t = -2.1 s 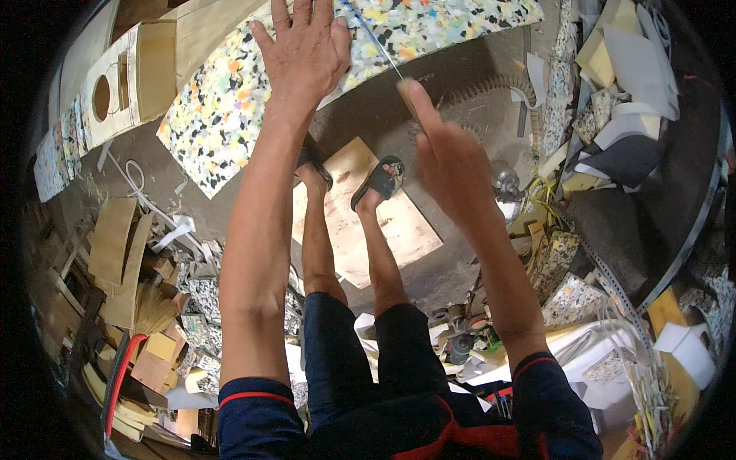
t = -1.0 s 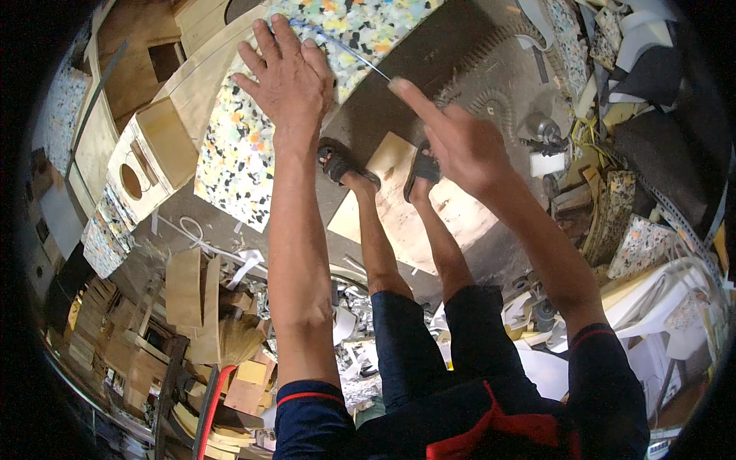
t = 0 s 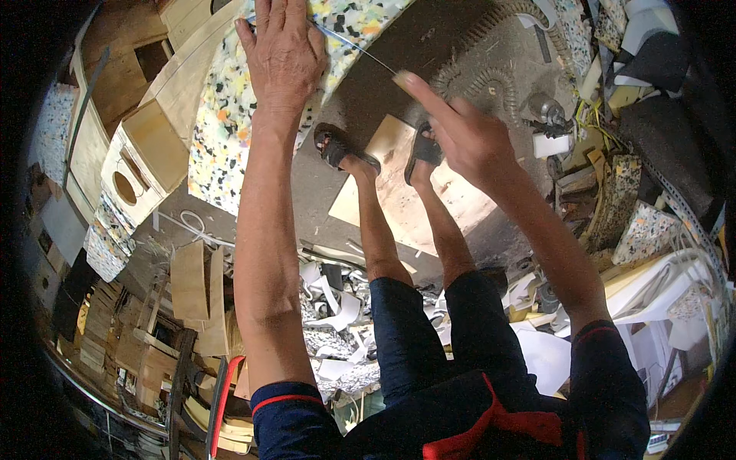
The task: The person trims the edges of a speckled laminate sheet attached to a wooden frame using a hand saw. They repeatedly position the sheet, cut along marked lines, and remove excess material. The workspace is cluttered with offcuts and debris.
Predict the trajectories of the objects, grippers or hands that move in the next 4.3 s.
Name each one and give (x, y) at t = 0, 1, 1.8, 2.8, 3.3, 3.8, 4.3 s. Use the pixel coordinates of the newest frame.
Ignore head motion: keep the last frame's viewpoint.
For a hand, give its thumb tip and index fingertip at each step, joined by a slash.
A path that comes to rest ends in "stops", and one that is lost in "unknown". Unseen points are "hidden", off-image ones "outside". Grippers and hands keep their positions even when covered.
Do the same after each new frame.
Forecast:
long knife with wooden handle: (368, 54) (376, 51) outside (657, 327) (624, 293) (585, 259) (453, 104)
yellowish speckled foam piece: (236, 121) (242, 104) (230, 127) (251, 78) (258, 153) (276, 276) (205, 98)
speckled foam sheet section: (357, 16) (357, 16) (357, 16) (680, 295) hidden hidden hidden
left hand: (302, 25)/outside (307, 14)/outside (296, 31)/outside (229, 76)/(212, 61) (206, 183)/(194, 145) (219, 250)/(211, 221) (247, 52)/(231, 27)
right hand: (434, 127)/(410, 79) (439, 109)/(412, 71) (428, 28)/(434, 38) (636, 311)/(633, 301) (645, 337)/(646, 327) (558, 295)/(555, 294) (451, 197)/(461, 174)

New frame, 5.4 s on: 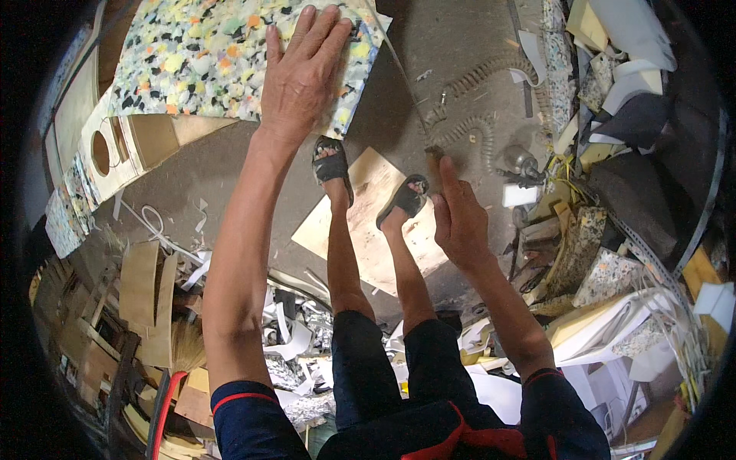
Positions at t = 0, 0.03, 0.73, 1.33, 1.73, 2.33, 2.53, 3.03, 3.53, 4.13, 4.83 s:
long knife with wooden handle: (412, 101) (411, 102) (403, 108) (391, 79) (400, 97) (400, 82) (385, 43) (384, 56) (460, 82) (374, 105) (372, 49)
yellowish speckled foam piece: (241, 60) (242, 61) (239, 68) (242, 58) (239, 50) (242, 39) (248, 39) (247, 39) (243, 32) (251, 17) (262, 6)
left hand: (330, 54)/(347, 22) (331, 56)/(348, 24) (343, 56)/(351, 28) (327, 57)/(358, 24) (328, 54)/(359, 20) (331, 50)/(360, 13) (332, 46)/(363, 12) (333, 42)/(362, 10) (334, 46)/(351, 17) (346, 48)/(374, 24) (351, 43)/(377, 18)
right hand: (436, 199)/(445, 159) (436, 200)/(444, 160) (426, 207)/(435, 166) (416, 176)/(421, 130) (425, 198)/(432, 151) (430, 183)/(436, 133) (417, 149)/(419, 95) (418, 155)/(417, 109) (443, 175)/(468, 137) (382, 220)/(394, 183) (388, 172)/(399, 121)

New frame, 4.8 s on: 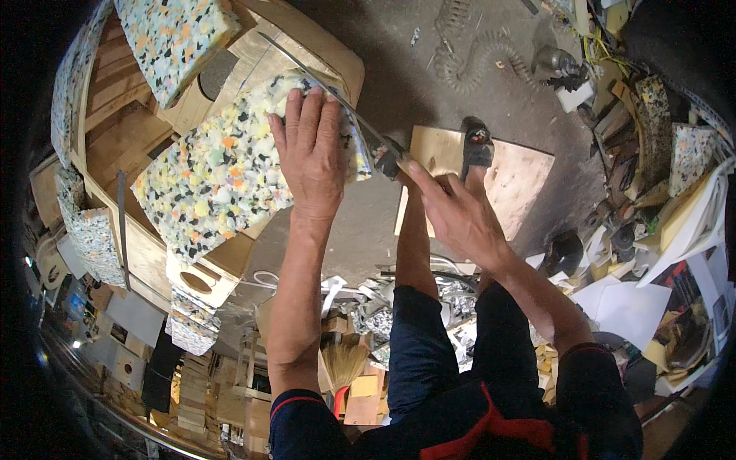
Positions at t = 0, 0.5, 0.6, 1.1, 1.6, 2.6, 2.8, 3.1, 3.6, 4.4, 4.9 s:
long knife with wooden handle: (354, 115) (345, 105) (345, 102) (348, 99) (453, 86) (375, 124) (394, 133) (419, 114) (407, 115) (388, 115) (379, 104)
yellowish speckled foam piece: (244, 167) (240, 164) (241, 163) (245, 162) (235, 170) (237, 183) (237, 185) (236, 192) (247, 194) (237, 185) (234, 178)
left hand: (333, 129)/(333, 98) (331, 129)/(332, 97) (331, 128)/(332, 96) (330, 127)/(334, 95) (312, 127)/(302, 102) (310, 128)/(301, 106) (310, 131)/(295, 110) (305, 133)/(289, 116) (310, 137)/(297, 112) (303, 128)/(291, 101) (303, 121)/(292, 93)
right hand: (436, 206)/(418, 170) (436, 195)/(415, 155) (435, 190)/(412, 152) (437, 179)/(415, 142) (493, 190)/(494, 156) (440, 199)/(428, 165) (451, 209)/(446, 175) (487, 206)/(481, 176) (504, 170)/(478, 140) (497, 155)/(461, 125) (493, 148)/(447, 107)

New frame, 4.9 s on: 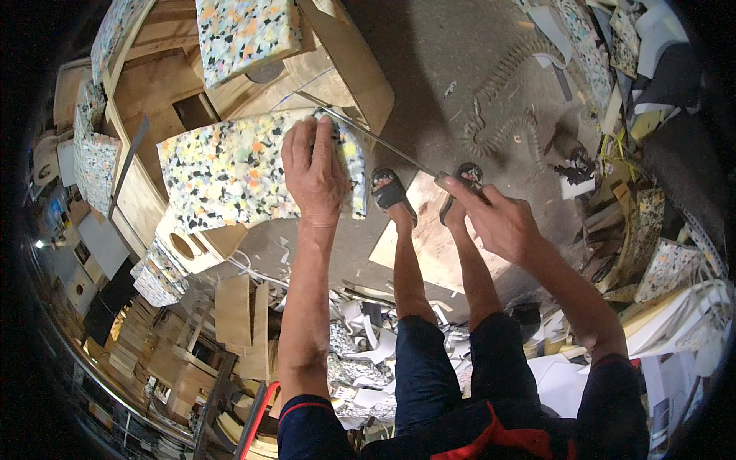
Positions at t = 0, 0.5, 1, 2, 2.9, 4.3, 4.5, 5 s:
long knife with wooden handle: (391, 148) (400, 152) (463, 133) (396, 168) (413, 165) (477, 140) (416, 124) (424, 131)
yellowish speckled foam piece: (255, 170) (255, 170) (264, 174) (271, 202) (280, 195) (247, 232) (158, 229) (141, 198)
bluish speckled foam piece: (247, 32) (247, 32) (247, 32) (247, 32) (247, 32) (247, 32) (247, 32) (219, 4)
left hand: (326, 142)/(325, 117) (323, 142)/(323, 116) (319, 147)/(299, 124) (297, 149)/(256, 133) (319, 151)/(291, 137) (156, 281)/(151, 266) (110, 238)/(105, 239) (176, 40)/(184, 48)
right hand: (471, 214)/(444, 170) (474, 214)/(453, 178) (509, 230)/(512, 192) (468, 240)/(456, 202) (476, 243)/(470, 208) (484, 264)/(504, 222) (423, 244)/(448, 206) (409, 255)/(439, 217)

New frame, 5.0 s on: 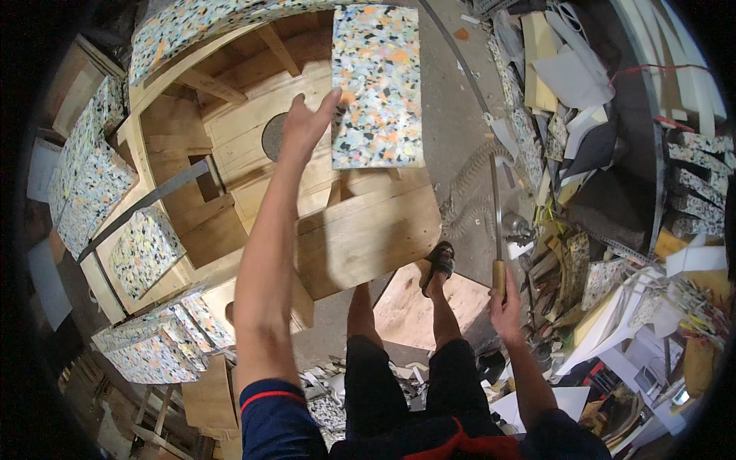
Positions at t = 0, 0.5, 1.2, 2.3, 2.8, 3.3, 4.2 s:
long knife with wooden handle: (498, 224) (533, 241) (473, 252) (467, 259) (467, 260) (460, 248) (467, 255)
bluish speckled foam piece: (377, 87) (445, 223) (404, 250) (386, 252) (384, 252) (383, 251) (397, 246)
left hand: (328, 95)/(302, 102) (393, 200)/(383, 182) (361, 199)/(361, 186) (448, 245)/(449, 227) unknown
right hand: (495, 292)/(506, 269) (524, 301)/(532, 281) (496, 311)/(502, 290) (483, 304)/(486, 285) (481, 303)/(485, 283) (477, 293)/(478, 272) (480, 293)/(484, 273)

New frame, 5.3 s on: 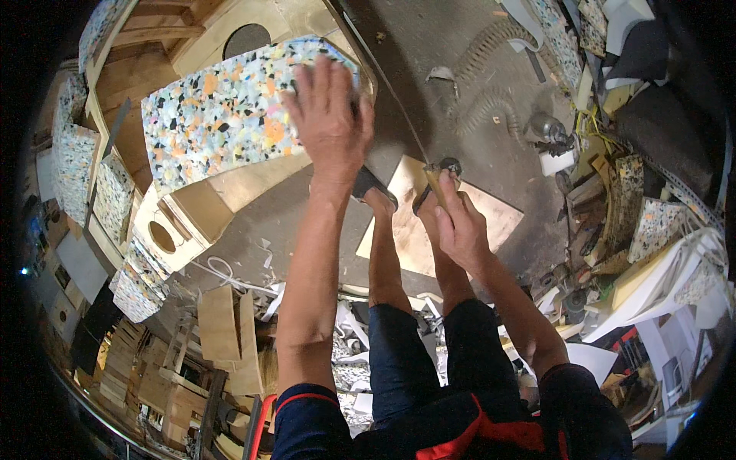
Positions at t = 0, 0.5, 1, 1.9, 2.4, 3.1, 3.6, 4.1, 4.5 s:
long knife with wooden handle: (405, 117) (397, 125) (398, 127) (364, 73) (360, 68) (444, 112) (410, 125) (407, 126) (384, 109)
bluish speckled foam piece: (244, 115) (240, 107) (242, 102) (245, 83) (244, 82) (249, 128) (253, 142) (253, 144) (254, 137)
left hand: (363, 99)/(346, 65) (345, 89)/(345, 62) (345, 89)/(344, 61) (343, 75)/(346, 49) (342, 72)/(345, 47) (329, 75)/(317, 54) (341, 110)/(337, 89) (343, 109)/(339, 91) (339, 106)/(330, 89)
right hand: (440, 210)/(445, 172) (435, 209)/(432, 174) (442, 206)/(437, 170) (424, 158)/(412, 115) (417, 152)/(406, 111) (479, 207)/(482, 174) (470, 203)/(461, 171) (471, 202)/(460, 169) (448, 176)/(433, 141)

